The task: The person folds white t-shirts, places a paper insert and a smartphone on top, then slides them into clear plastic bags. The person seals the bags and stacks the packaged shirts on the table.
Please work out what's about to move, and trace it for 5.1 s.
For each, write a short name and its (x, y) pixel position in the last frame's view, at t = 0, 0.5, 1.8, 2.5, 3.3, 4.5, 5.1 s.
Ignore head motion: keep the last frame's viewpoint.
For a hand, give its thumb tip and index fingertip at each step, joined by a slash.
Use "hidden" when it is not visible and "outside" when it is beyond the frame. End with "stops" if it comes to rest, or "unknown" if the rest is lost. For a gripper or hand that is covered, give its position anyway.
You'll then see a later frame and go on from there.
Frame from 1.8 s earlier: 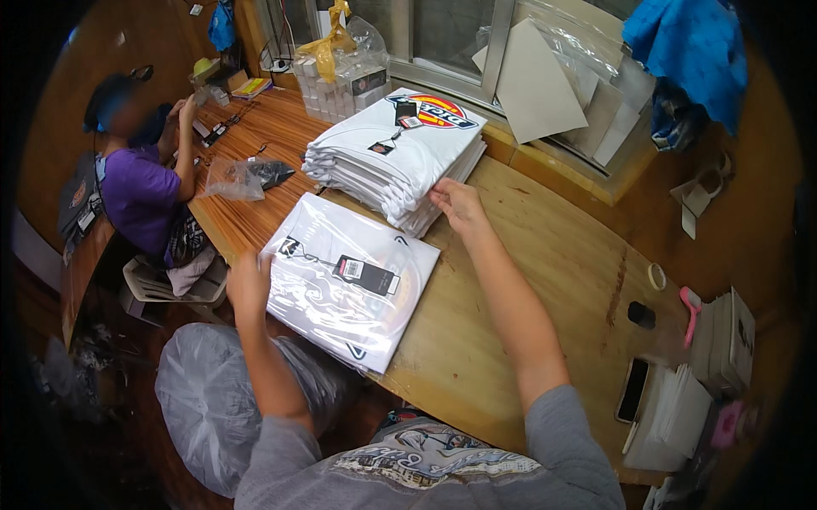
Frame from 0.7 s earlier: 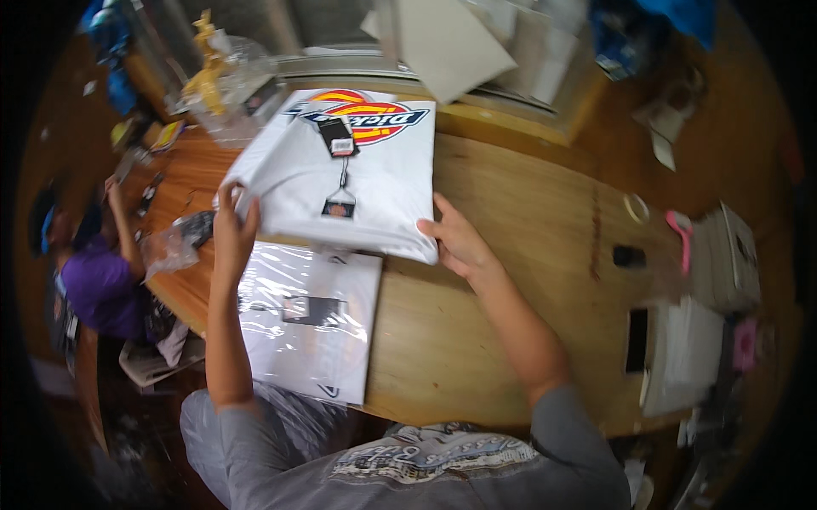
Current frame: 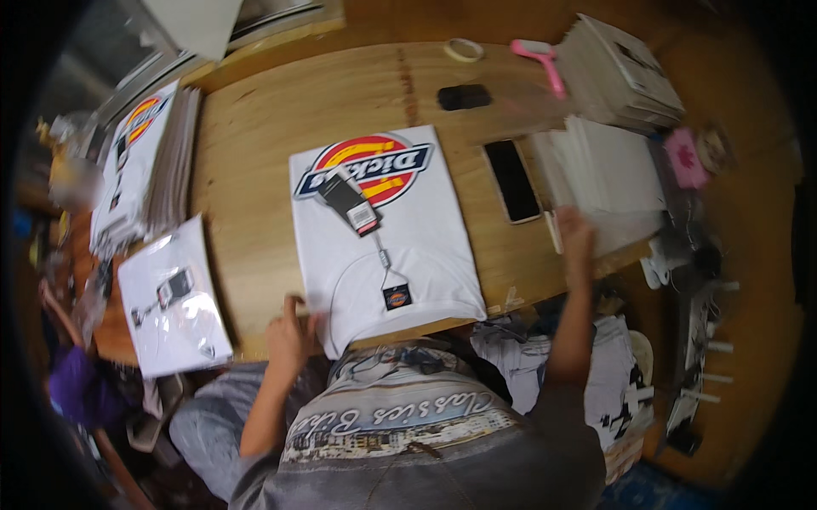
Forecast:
translucent white paper sheet: (618, 166) (619, 164) (620, 161) (346, 135) (351, 155) (353, 140) (365, 169)
black smartphone in a beige case: (512, 180) (512, 180) (512, 180) (512, 180) (506, 170) (384, 219) (384, 219)
left hand: (320, 316)/(303, 306) (368, 205)/(329, 179) (362, 217)/(362, 203) (356, 203)/(344, 191) (343, 206)/(343, 182) (336, 159)/(334, 150) (305, 226)/(317, 212)
right hand: (560, 217)/(558, 218) (590, 170)/(595, 172) (588, 150)/(593, 150) (405, 211)/(399, 205) (484, 187)/(502, 162) (382, 151)/(374, 140) (443, 177)/(422, 174)

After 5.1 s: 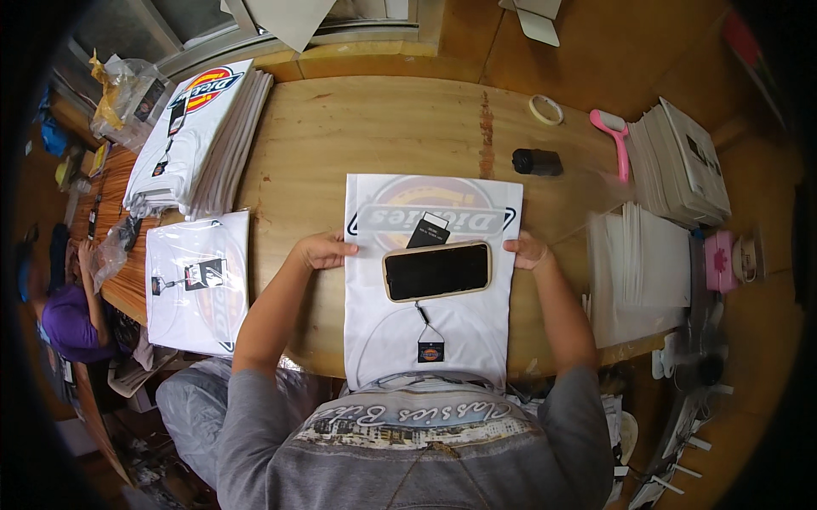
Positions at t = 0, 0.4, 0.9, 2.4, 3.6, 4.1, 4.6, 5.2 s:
translucent white paper sheet: (433, 214) (429, 219) (429, 217) (425, 232) stops
clear plastic bag: hidden hidden hidden (447, 243) (430, 144) (386, 167) (355, 172) (396, 168)
left hand: (357, 251)/(371, 238) (345, 285)/(342, 276) (349, 300)/(347, 283) (404, 238)/(409, 207) (299, 108)/(336, 51) (471, 118)/(452, 15) (237, 17)/outside (289, 66)/(305, 48)
right hand: (503, 242)/(483, 230) (505, 288)/(508, 275) (505, 304)/(522, 274) (485, 271)/(500, 237) (637, 134)/(599, 115) (493, 143)/(434, 59) (524, 101)/(523, 83) (570, 127)/(555, 79)

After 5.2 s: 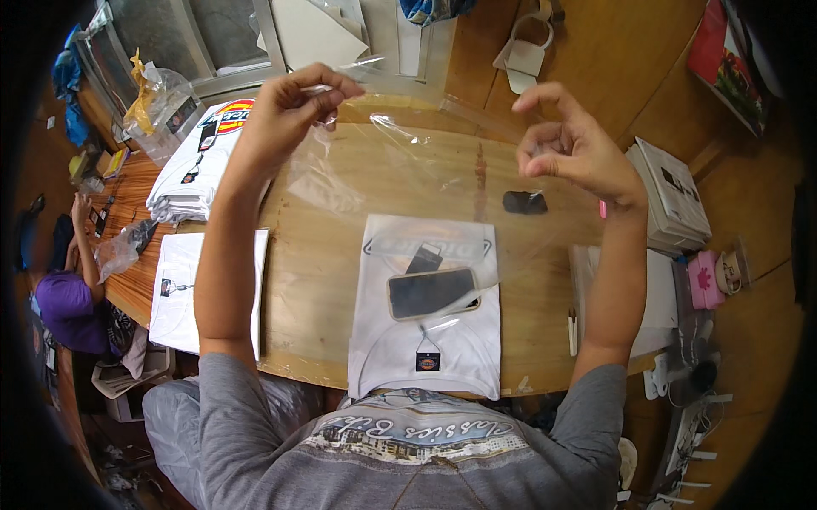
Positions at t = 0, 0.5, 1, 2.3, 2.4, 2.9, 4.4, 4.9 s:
folded white Dickies t-shirt with tags: (426, 303) (426, 303) (426, 303) (426, 303) (426, 303) (426, 303) (390, 341) (428, 236)
translucent white paper sheet: (429, 245) (429, 245) (429, 245) (429, 245) (429, 245) (429, 245) (340, 360) (395, 301)
black smartphone in a beige case: (434, 293) (434, 293) (434, 293) (469, 283) (490, 278) (546, 281) stops
clear plastic bag: (415, 178) (388, 115) (423, 160) (419, 206) (421, 206) (422, 207) (388, 340) (429, 237)
left hand: (347, 102)/(357, 91) (286, 31)/(289, 13) (365, 201)/(367, 198) (357, 267)/(353, 265) (358, 267)/(354, 265) (357, 265)/(353, 265) (427, 268)/(427, 239) (406, 112)/(409, 100)
right hand: (531, 151)/(520, 119) (525, 97)/(518, 85) (493, 206)/(495, 203) (481, 310)/(479, 274) (494, 306)/(498, 273) (492, 259)/(496, 247) (489, 390)/(490, 371) (546, 196)/(543, 183)

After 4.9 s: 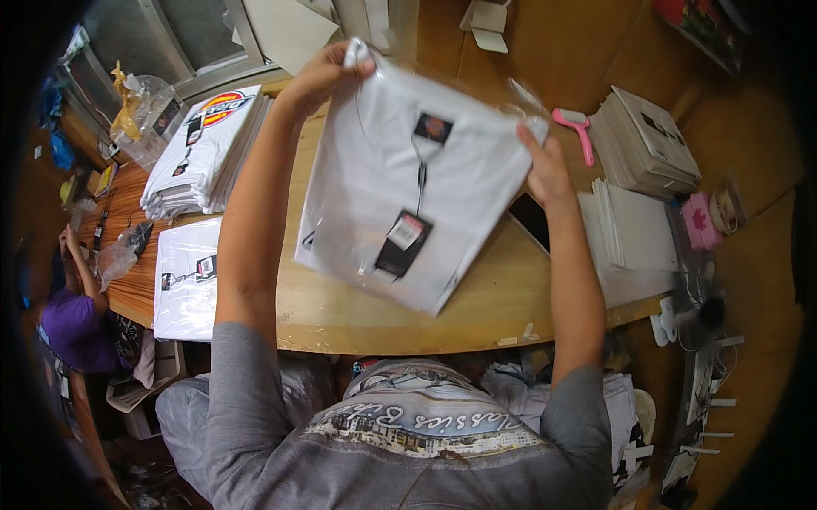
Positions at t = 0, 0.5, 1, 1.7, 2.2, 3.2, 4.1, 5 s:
folded white Dickies t-shirt with tags: (411, 185) (402, 183) (403, 191) (403, 191) (403, 191) (408, 194) (401, 209) (401, 209)
translucent white paper sheet: (387, 255) (397, 142) (395, 150) (395, 150) (395, 150) (398, 152) (394, 164) (394, 164)
clear plastic bag: (411, 185) (404, 190) (406, 199) (409, 202) (412, 202) (418, 204) (414, 211) (404, 225)
left hand: (375, 71)/(378, 62) (351, 252)/(360, 240) (368, 263)/(361, 265) (385, 279)/(390, 294) (375, 276)/(380, 299) (384, 288)/(381, 304) (382, 303)/(382, 318) (336, 317)/(352, 300)
right hand: (520, 134)/(517, 124) (502, 237)/(488, 235) (380, 262)/(374, 256) (401, 300)/(405, 295) (385, 297)/(389, 289) (389, 307)/(397, 302) (386, 318)/(392, 311) (508, 293)/(497, 280)

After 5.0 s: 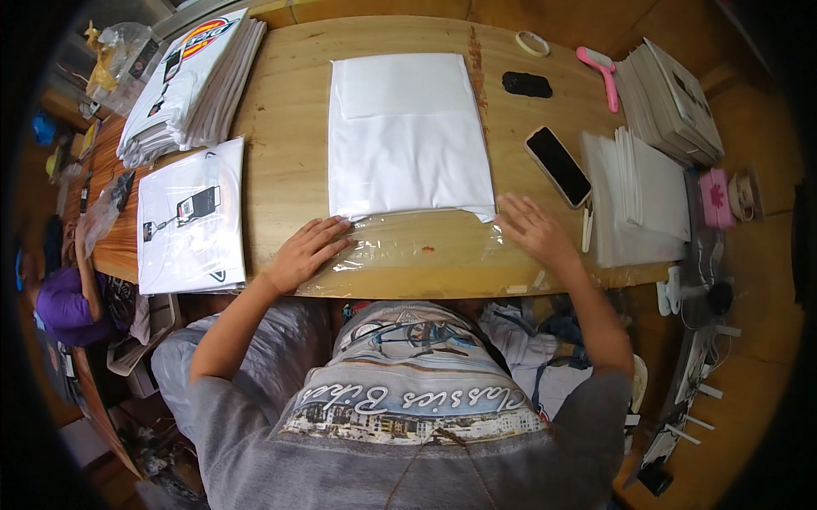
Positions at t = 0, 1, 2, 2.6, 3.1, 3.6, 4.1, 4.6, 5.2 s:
folded white Dickies t-shirt with tags: (408, 138) (399, 130) (398, 125) (400, 131) (409, 203) (404, 203) (420, 212) (194, 225) (182, 216)
translucent white paper sheet: (402, 85) (397, 84) (395, 81) (401, 175) (409, 269) (405, 276) (426, 274) (231, 221) (214, 217)
black smartphone in a beige case: (558, 166) (558, 166) (558, 166) (558, 166) (558, 166) (558, 166) (558, 166) (558, 166) (552, 118)
clear plastic bag: (408, 150) (401, 131) (398, 125) (397, 130) (409, 202) (404, 203) (420, 212) (194, 225) (182, 216)
left hand: (329, 256)/(346, 236) (321, 176)/(320, 186) (358, 212)/(357, 179) (290, 139)/(268, 126) (380, 131)/(355, 116) (408, 157)/(401, 131) (358, 209)/(329, 193) (176, 284)/(156, 295) (171, 268)/(155, 288)
right hand: (521, 236)/(510, 220) (495, 164)/(496, 168) (418, 203)/(434, 168) (540, 161)/(553, 132) (447, 120)/(462, 98) (416, 149)/(426, 124) (483, 188)/(493, 168) (495, 138)/(506, 87) (548, 135)/(551, 110)

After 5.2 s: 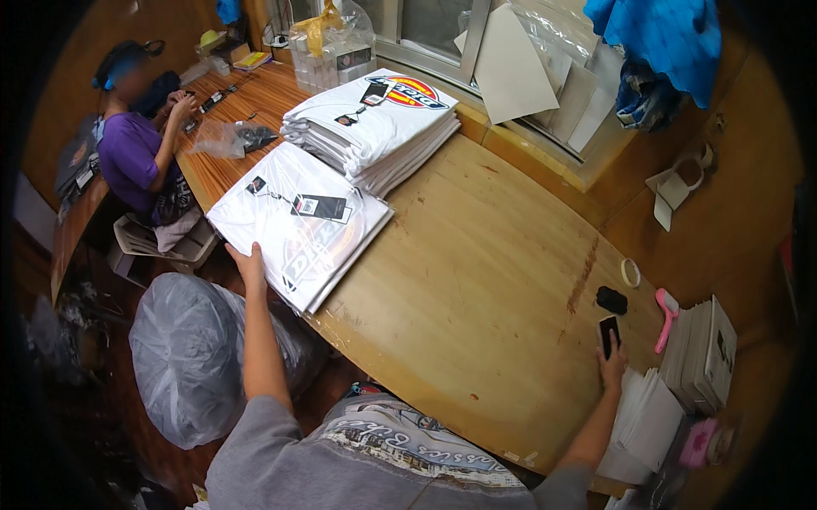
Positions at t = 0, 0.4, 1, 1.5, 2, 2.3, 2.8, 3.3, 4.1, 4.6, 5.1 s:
black smartphone in a beige case: (610, 339) (630, 338) stops
folded white Dickies t-shirt with tags: (370, 112) (370, 112) (373, 115) (385, 116) (488, 338) (495, 357) stops
translucent white paper sheet: hidden hidden hidden hidden (655, 418) (655, 418) (663, 429) (662, 426) (654, 397) (551, 282) (542, 292)
left hand: (252, 242)/(224, 240) (283, 116)/(278, 113) (313, 118)/(296, 116) (322, 119)/(308, 118) (411, 365)/(400, 341) (440, 365)/(439, 328) (496, 347)/(520, 308) (489, 344)/(498, 290) (513, 373)/(503, 364) (510, 338)/(513, 315) (487, 316)/(500, 293)
right hand: (599, 350)/(613, 331) (467, 191)/(461, 188) (393, 139)/(390, 141) (409, 153)/(410, 145) (515, 416)/(526, 391) (511, 419)/(544, 397) (646, 420)/(648, 419) (633, 412)/(632, 414) (641, 380)/(646, 378) (518, 359)/(515, 349) (530, 369)/(521, 354)

